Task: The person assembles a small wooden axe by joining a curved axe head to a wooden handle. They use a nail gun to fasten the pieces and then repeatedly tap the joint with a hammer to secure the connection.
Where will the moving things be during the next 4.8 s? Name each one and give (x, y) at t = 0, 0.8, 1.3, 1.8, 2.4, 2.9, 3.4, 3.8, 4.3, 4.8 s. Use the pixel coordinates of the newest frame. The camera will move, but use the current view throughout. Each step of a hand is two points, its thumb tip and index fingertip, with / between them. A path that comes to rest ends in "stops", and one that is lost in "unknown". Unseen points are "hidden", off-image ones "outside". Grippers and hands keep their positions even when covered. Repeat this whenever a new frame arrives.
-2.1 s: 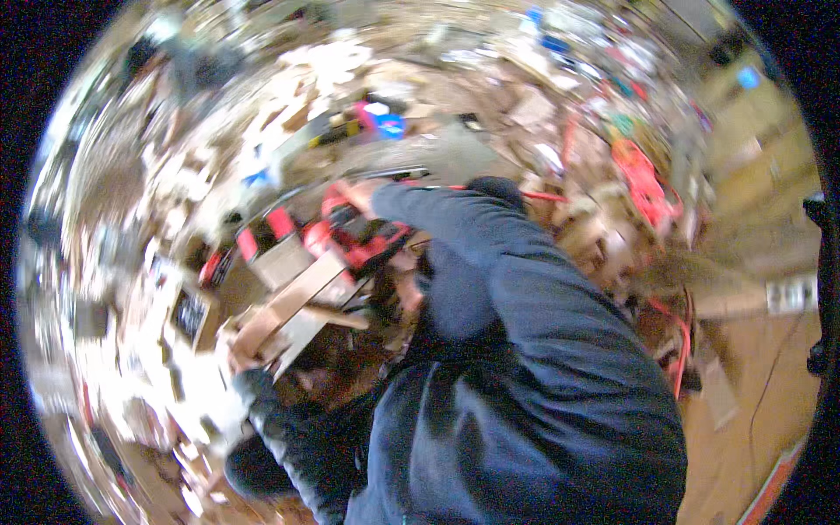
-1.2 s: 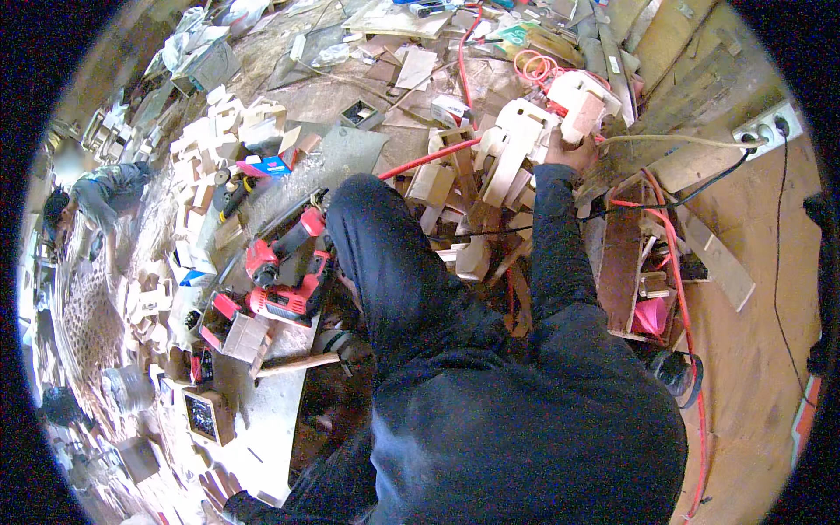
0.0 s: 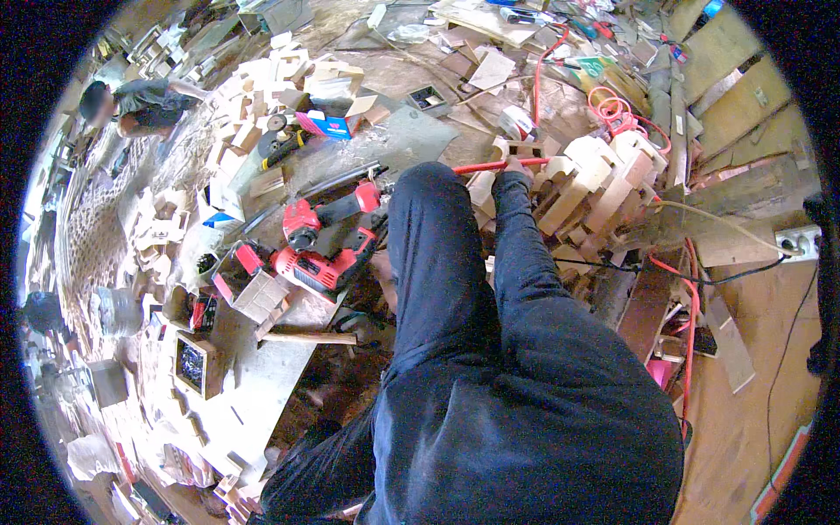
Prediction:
curved hollow wooden axe head: hidden hidden hidden hidden outside (243, 390) (257, 383) (267, 378) (279, 372) (290, 363)
long wooden handle: hidden hidden hidden hidden hidden (444, 286) (430, 294) (441, 298) (484, 232) (291, 271)
left hand: (226, 457)/(230, 451) (379, 468)/(377, 482) (393, 470)/(385, 488) (425, 440)/(408, 447) (329, 499)/(307, 500) (268, 371)/(250, 355) (243, 392)/(233, 385) (237, 403)/(230, 400) (270, 385)/(251, 382) (282, 375)/(264, 369)
right hand: (507, 158)/(511, 160) (451, 59)/(459, 44) (316, 138)/(301, 121) (295, 212)/(284, 197) (403, 111)/(404, 101) (472, 310)/(475, 303) (448, 312)/(450, 301) (462, 311)/(453, 296) (520, 259)/(515, 232) (326, 268)/(304, 251)

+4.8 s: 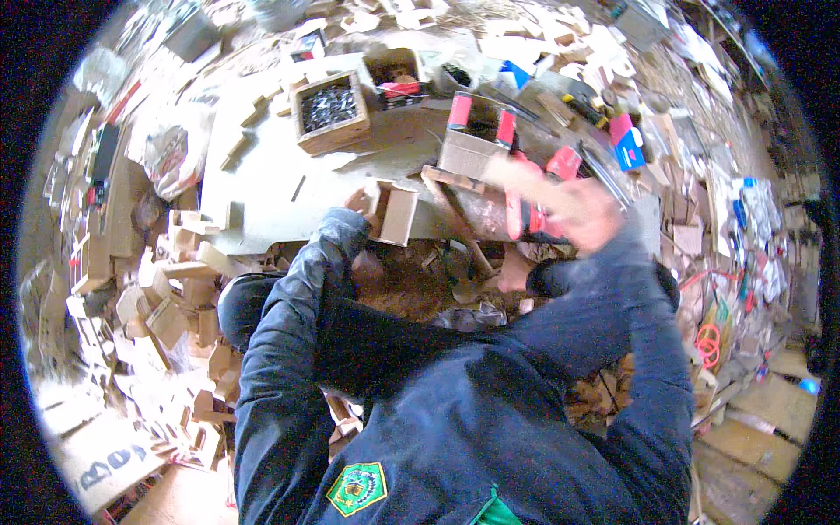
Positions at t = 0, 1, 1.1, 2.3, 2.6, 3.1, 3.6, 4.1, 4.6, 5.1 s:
curved hollow wooden axe head: (391, 213) (394, 201) (395, 200) (387, 198) (385, 195) (387, 195) (389, 204) (385, 211) (387, 208) (374, 206)
long wooden handle: (532, 185) (457, 231) (458, 231) (446, 221) (450, 222) (433, 218) (430, 224) (428, 222) (439, 232) (432, 230)
left hand: (377, 212)/(360, 187) (403, 215)/(387, 193) (403, 213)/(386, 190) (394, 213)/(373, 191) (397, 211)/(377, 189) (397, 210)/(385, 199) (401, 221)/(385, 202) (395, 224)/(377, 216) (385, 221)/(376, 214) (377, 217)/(366, 206)
right hand: (561, 222)/(565, 194) (461, 195)/(455, 178) (460, 197)/(454, 179) (404, 229)/(412, 193) (405, 240)/(407, 210) (461, 231)/(449, 211) (420, 203)/(420, 190) (408, 192)/(413, 178) (479, 130)/(478, 133) (463, 128)/(463, 130)

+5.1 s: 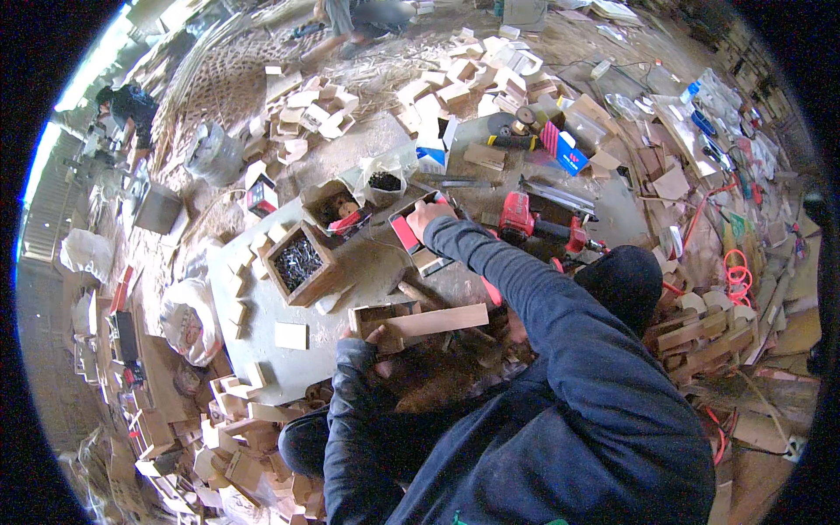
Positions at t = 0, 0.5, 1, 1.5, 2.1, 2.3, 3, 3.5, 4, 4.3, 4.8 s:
curved hollow wooden axe head: (377, 322) (377, 323) (380, 317) (380, 311) (377, 305) (379, 302) (434, 302) (443, 307) (444, 309) (456, 309) (447, 308)
long wooden handle: (433, 322) (428, 322) (435, 319) (434, 313) (431, 307) (431, 303) (459, 309) (456, 311) (461, 313) (490, 309) (483, 304)
red electric drill: (493, 289) (493, 289) (493, 289) (493, 289) (492, 267) (509, 269) (509, 328) (492, 323) (483, 330) (469, 340) (483, 284)
left hand: (383, 330)/(370, 324) (384, 332)/(369, 332) (391, 328)/(375, 323) (388, 322)/(372, 318) (387, 320)/(364, 316) (393, 315)/(372, 309) (437, 309)/(429, 299) (437, 316)/(427, 301) (439, 319)/(436, 297) (425, 306)/(448, 299) (452, 322)/(423, 298)
right hand: (416, 223)/(418, 222) (436, 179)/(436, 176) (444, 187)/(447, 182) (449, 186)/(449, 177) (524, 280)/(500, 243) (541, 271)/(517, 244) (599, 337)/(562, 280) (577, 340)/(526, 276) (535, 361)/(504, 296) (504, 363)/(474, 293) (526, 293)/(463, 247)

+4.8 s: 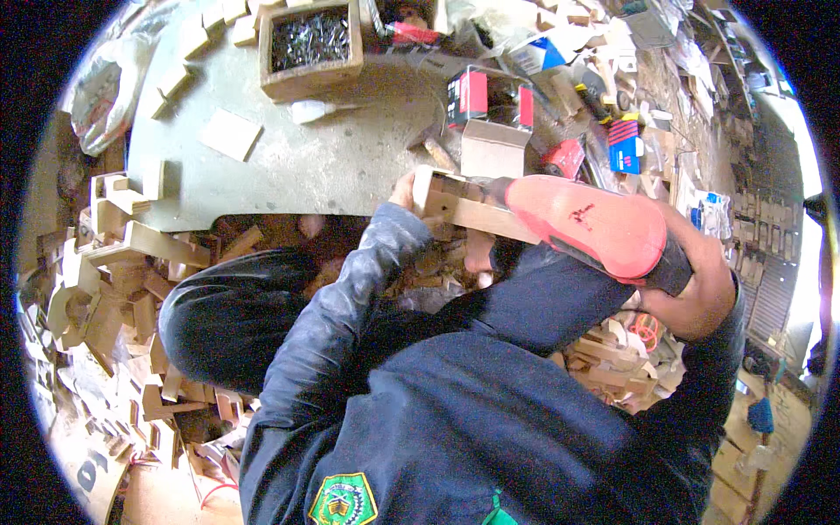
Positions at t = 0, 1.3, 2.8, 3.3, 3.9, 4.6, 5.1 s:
curved hollow wooden axe head: (444, 197) (261, 90) (317, 86) (314, 95) (305, 41) (327, 100) (340, 102)
long wooden handle: (486, 218) hidden (333, 158) (332, 161) (316, 122) (338, 167) (340, 166)
red electric drill: (591, 226) (545, 205) stops
wooden-handled hammer: (437, 152) hidden hidden hidden (444, 166) (431, 163) (425, 184)
left hand: (438, 214)/(423, 170) (229, 102)/(232, 86) (302, 93)/(303, 79) (312, 92)/(304, 79) (275, 27)/(275, 19) (315, 103)/(310, 89) (306, 118)/(301, 99)
right hand: (649, 277)/(638, 194) (338, 53)/(342, 46) (336, 72)/(336, 58) (361, 73)/(331, 41) (463, 213)/(467, 178) (500, 268)/(508, 237) (499, 284)/(510, 257)

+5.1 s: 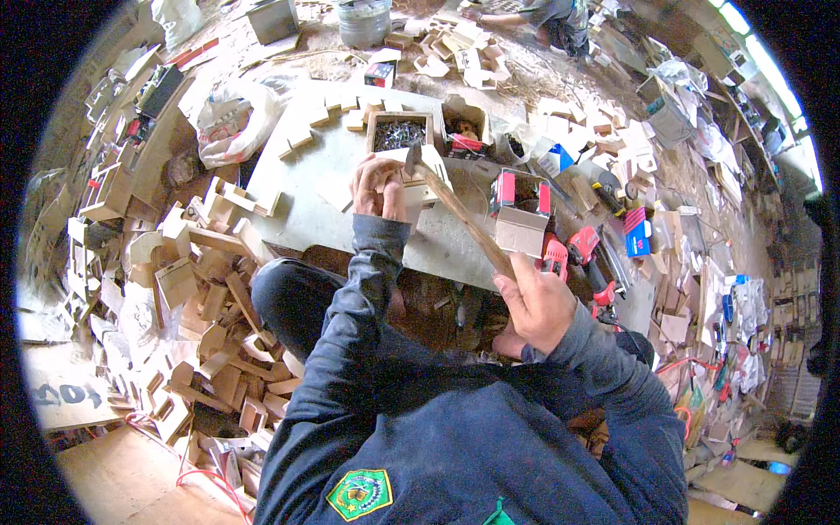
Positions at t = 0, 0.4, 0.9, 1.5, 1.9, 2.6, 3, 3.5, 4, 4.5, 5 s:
curved hollow wooden axe head: (417, 175) (417, 178) (417, 178) (426, 183) (407, 220) (412, 216) (410, 219) (406, 221) (410, 221) (409, 220) (396, 225)
long wooden handle: (412, 214) hidden hidden hidden (441, 236) (437, 226) (479, 251) (480, 244) (482, 244) (458, 242) (454, 244)
wooden-handled hammer: (457, 210) (486, 167) (478, 220) (473, 253) hidden hidden hidden hidden hidden hidden hidden
small wooden block: (301, 138) (301, 138) (301, 138) (301, 138) (301, 138) (414, 208) (423, 227) (419, 228) (420, 228) (419, 228) (408, 228)
left hand: (397, 180)/(396, 169) (386, 179)/(385, 167) (387, 181)/(385, 171) (444, 220)/(420, 190) (355, 164)/(342, 176) (412, 236)/(412, 169) (429, 243)/(392, 202) (424, 237)/(397, 212) (424, 232)/(398, 208) (421, 230)/(393, 211) (404, 230)/(380, 210)
right hand: (501, 282)/(511, 270) (518, 269)/(520, 257) (494, 284)/(504, 284) (487, 287)/(502, 265) (465, 266)/(460, 227) (427, 231)/(428, 196) (426, 244)/(428, 212) (430, 247)/(427, 211) (433, 245)/(429, 213) (444, 218)/(445, 219) (546, 232)/(547, 217)

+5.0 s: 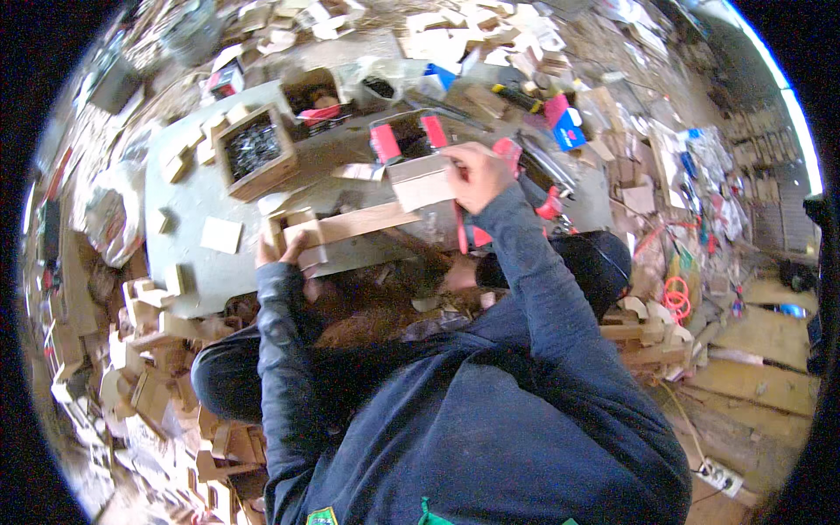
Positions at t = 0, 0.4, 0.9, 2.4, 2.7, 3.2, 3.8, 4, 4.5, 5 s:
curved hollow wooden axe head: (294, 234) (292, 233) (314, 215) (341, 209) (339, 207) (339, 206) (337, 210) (336, 211) (339, 210) (331, 229)
long wooden handle: (361, 222) (362, 220) (382, 213) (405, 214) (403, 215) (392, 214) (377, 214) (377, 215) (402, 216) (403, 220)
red pneumatic nail gun: (522, 175) (509, 165) (472, 148) (399, 182) (374, 188) (373, 201) (400, 199) (400, 200) (400, 182) (497, 139)
small wooden block: (303, 235) (302, 233) (328, 224) (358, 220) (360, 218) (358, 219) (356, 219) (355, 220) (356, 220) (347, 239)
left hand: (302, 237)/(273, 225) (301, 231)/(278, 223) (332, 219)/(297, 207) (358, 214)/(326, 198) (320, 199)/(338, 189) (328, 197)/(344, 191) (350, 211)/(329, 197) (347, 209)/(331, 196) (349, 211)/(326, 195) (340, 234)/(327, 221)
right hand: (451, 170)/(446, 152) (513, 193)/(520, 142) (483, 173)/(462, 148) (423, 219)/(392, 192) (403, 222)/(372, 195) (402, 231)/(370, 207) (435, 230)/(392, 202) (431, 230)/(390, 202) (428, 220)/(396, 190) (502, 166)/(499, 126)

